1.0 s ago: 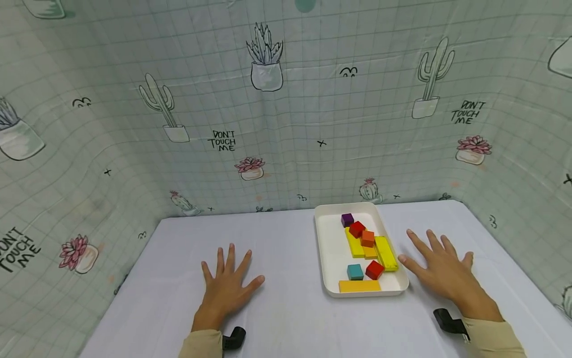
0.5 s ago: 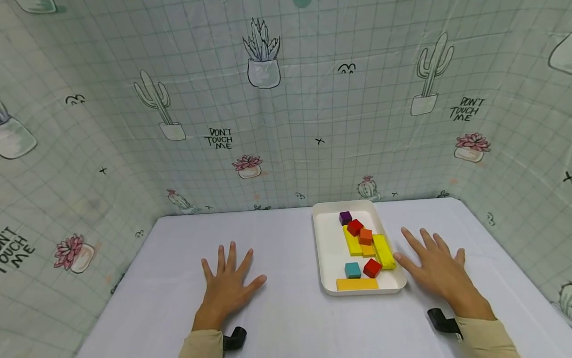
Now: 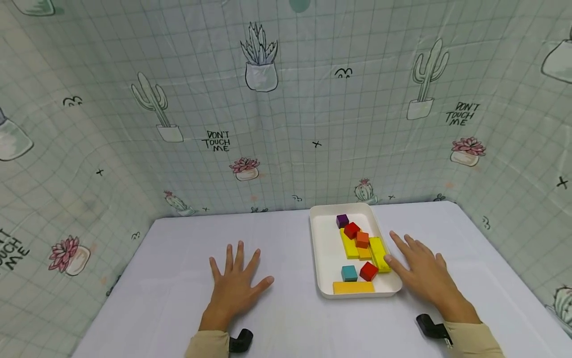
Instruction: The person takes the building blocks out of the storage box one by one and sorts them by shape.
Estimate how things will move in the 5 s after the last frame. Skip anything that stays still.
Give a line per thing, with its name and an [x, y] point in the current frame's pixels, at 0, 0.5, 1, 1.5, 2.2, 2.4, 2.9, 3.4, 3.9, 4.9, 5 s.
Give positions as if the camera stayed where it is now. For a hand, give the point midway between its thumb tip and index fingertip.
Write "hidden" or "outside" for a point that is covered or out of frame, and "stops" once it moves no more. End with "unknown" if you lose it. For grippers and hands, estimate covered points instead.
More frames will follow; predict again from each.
left hand: [268, 262] [282, 254] [294, 246] [315, 245] [340, 247] [344, 249] [353, 260] [353, 268] [352, 273] [351, 268] [351, 267]
right hand: [387, 244] [386, 243] [386, 243] [383, 249] [385, 254] [385, 256] [385, 256] [385, 255] [384, 257] [383, 262] [383, 262]

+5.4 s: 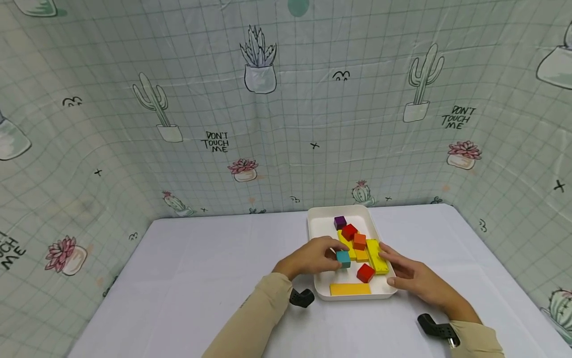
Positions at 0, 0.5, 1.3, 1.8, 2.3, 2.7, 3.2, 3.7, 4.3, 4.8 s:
teal cube block: [343, 259] [336, 249] [319, 242] [303, 239] [297, 241] [293, 243] [290, 249] [289, 251] stops
left hand: [346, 258] [339, 246] [321, 239] [304, 234] [298, 236] [295, 240] [291, 244] [291, 247] [290, 249] [288, 244]

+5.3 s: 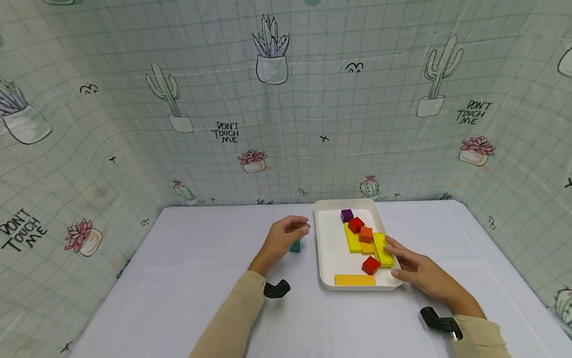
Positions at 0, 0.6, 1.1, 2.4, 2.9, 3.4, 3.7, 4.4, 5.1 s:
left hand: [310, 224] [326, 224] [338, 228] [369, 254] [371, 263] [371, 263] [371, 264] [369, 262] [368, 259]

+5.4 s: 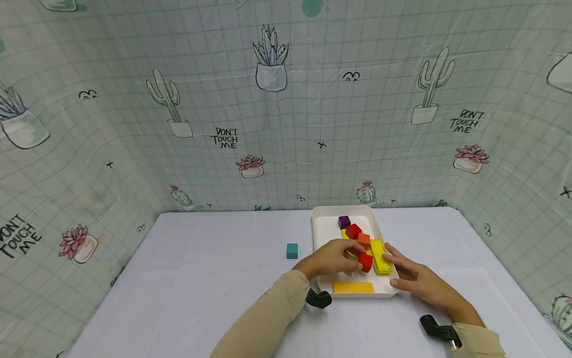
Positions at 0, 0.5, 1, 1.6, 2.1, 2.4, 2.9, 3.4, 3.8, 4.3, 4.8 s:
red cube block: [366, 263] [359, 253] [354, 253] [340, 250] [330, 247] [323, 247] [307, 242] [293, 240] [282, 242] [277, 246] [278, 247]
left hand: [365, 260] [359, 251] [354, 248] [340, 246] [331, 243] [324, 242] [308, 238] [293, 237] [285, 239] [279, 243] [279, 245]

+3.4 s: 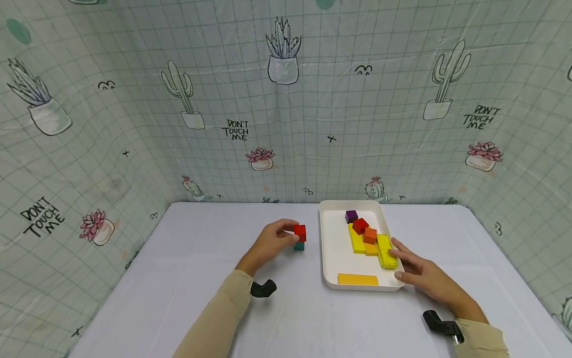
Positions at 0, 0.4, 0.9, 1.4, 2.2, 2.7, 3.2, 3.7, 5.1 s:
red cube block: [300, 233] [290, 234] [285, 238] [286, 239] [289, 241] [289, 241] [289, 247] stops
left hand: [301, 230] [292, 232] [287, 235] [287, 237] [289, 239] [290, 238] [292, 221] [324, 216] [360, 223]

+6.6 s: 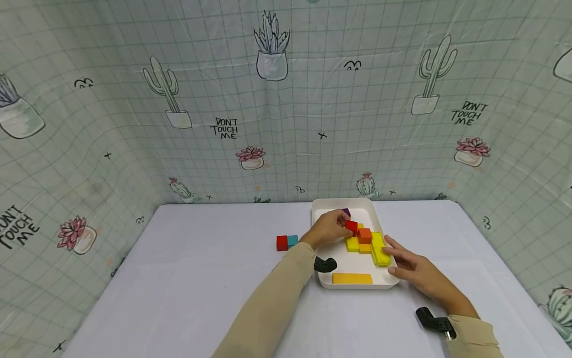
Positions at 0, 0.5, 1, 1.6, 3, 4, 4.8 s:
red cube block: [351, 228] [350, 226] [344, 216] [339, 211] [293, 231] [268, 235] [266, 239]
left hand: [352, 227] [350, 225] [345, 216] [339, 211] [294, 227] [270, 233] [269, 236]

